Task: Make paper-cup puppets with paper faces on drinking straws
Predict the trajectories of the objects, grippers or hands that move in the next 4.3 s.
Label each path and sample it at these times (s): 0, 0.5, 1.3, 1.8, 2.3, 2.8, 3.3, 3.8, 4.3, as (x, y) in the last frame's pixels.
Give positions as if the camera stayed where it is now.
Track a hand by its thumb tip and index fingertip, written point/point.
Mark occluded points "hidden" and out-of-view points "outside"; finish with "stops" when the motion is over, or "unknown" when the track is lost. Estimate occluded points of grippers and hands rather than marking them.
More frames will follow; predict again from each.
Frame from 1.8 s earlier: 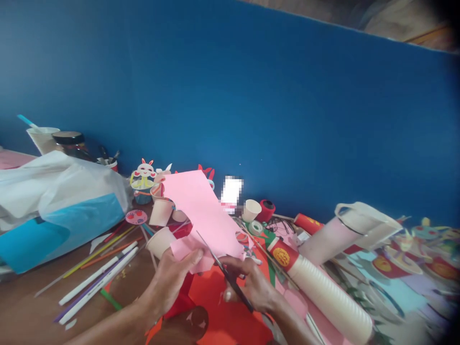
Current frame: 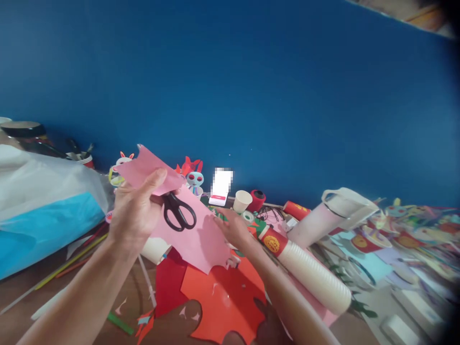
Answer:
black-handled scissors: (190, 245) (164, 210) (175, 218) (176, 218) (189, 218) (192, 230) (192, 240) (235, 201) (244, 203)
large pink paper sheet: (195, 233) (207, 233) (206, 293) (202, 273) stops
small pink paper piece: (170, 218) (144, 172) (162, 180) (164, 180) (178, 184) (190, 197) (190, 204) (193, 198) (212, 208)
right hand: (217, 218)/(217, 213) (241, 228)/(246, 236) (224, 264)/(227, 263) (221, 244)/(219, 236) (208, 242)/(203, 230) (195, 245)/(192, 229) (185, 252)/(189, 236) (236, 212)/(230, 201) (227, 216)/(229, 203)

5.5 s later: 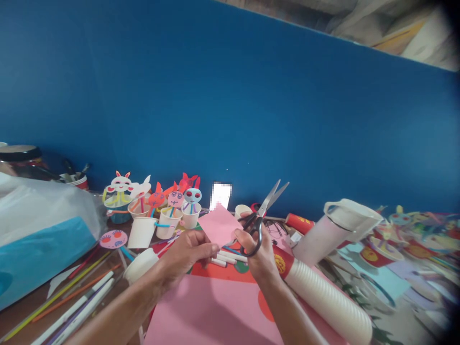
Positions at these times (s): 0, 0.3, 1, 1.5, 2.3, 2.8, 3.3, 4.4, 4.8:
black-handled scissors: (258, 218) (245, 222) (190, 274) (207, 303) (221, 289) (220, 292) (220, 293) stops
small pink paper piece: (219, 226) (208, 230) (160, 233) (187, 251) (201, 252) stops
left hand: (221, 244)/(215, 254) (211, 247)/(208, 255) (163, 241)/(165, 244) (193, 262)/(194, 275) (208, 261)/(213, 271) (209, 265)/(212, 275) (209, 265)/(212, 275) (206, 262)/(208, 273) (206, 263)/(206, 277)
right hand: (237, 230)/(240, 217) (226, 237)/(230, 223) (182, 295)/(181, 267) (206, 325)/(197, 303) (221, 305)/(211, 296) (222, 309)/(210, 298) (222, 310)/(211, 301) (220, 311)/(211, 306) (219, 314)/(210, 305)

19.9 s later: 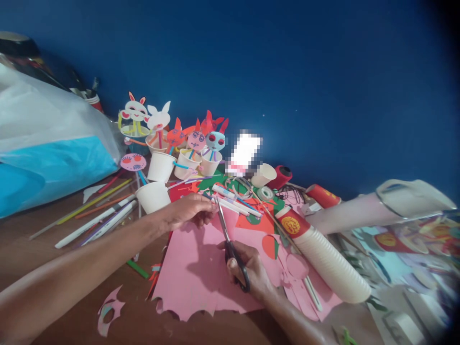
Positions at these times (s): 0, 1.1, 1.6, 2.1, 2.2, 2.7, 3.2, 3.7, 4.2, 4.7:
black-handled scissors: (229, 244) (230, 245) (232, 243) (231, 243) (231, 243) (257, 227) (255, 226) (255, 224) (234, 233) (229, 240)
small pink paper piece: (216, 206) (216, 206) (217, 204) (215, 205) (213, 204) (227, 236) (231, 244) (234, 233) (219, 201) (222, 209)
left hand: (220, 207)/(213, 216) (219, 211)/(215, 218) (220, 210)/(213, 216) (213, 211)/(208, 213) (212, 210)/(206, 211) (225, 240)/(219, 244) (228, 252)/(227, 255) (233, 235)/(229, 238) (221, 206)/(217, 208) (224, 212)/(221, 218)
right hand: (225, 261)/(218, 249) (227, 261)/(219, 250) (228, 260)/(221, 249) (227, 260)/(221, 251) (228, 259)/(222, 251) (237, 248)/(240, 225) (233, 245)/(239, 228) (236, 237)/(242, 222) (225, 248)/(226, 234) (221, 258)/(220, 240)

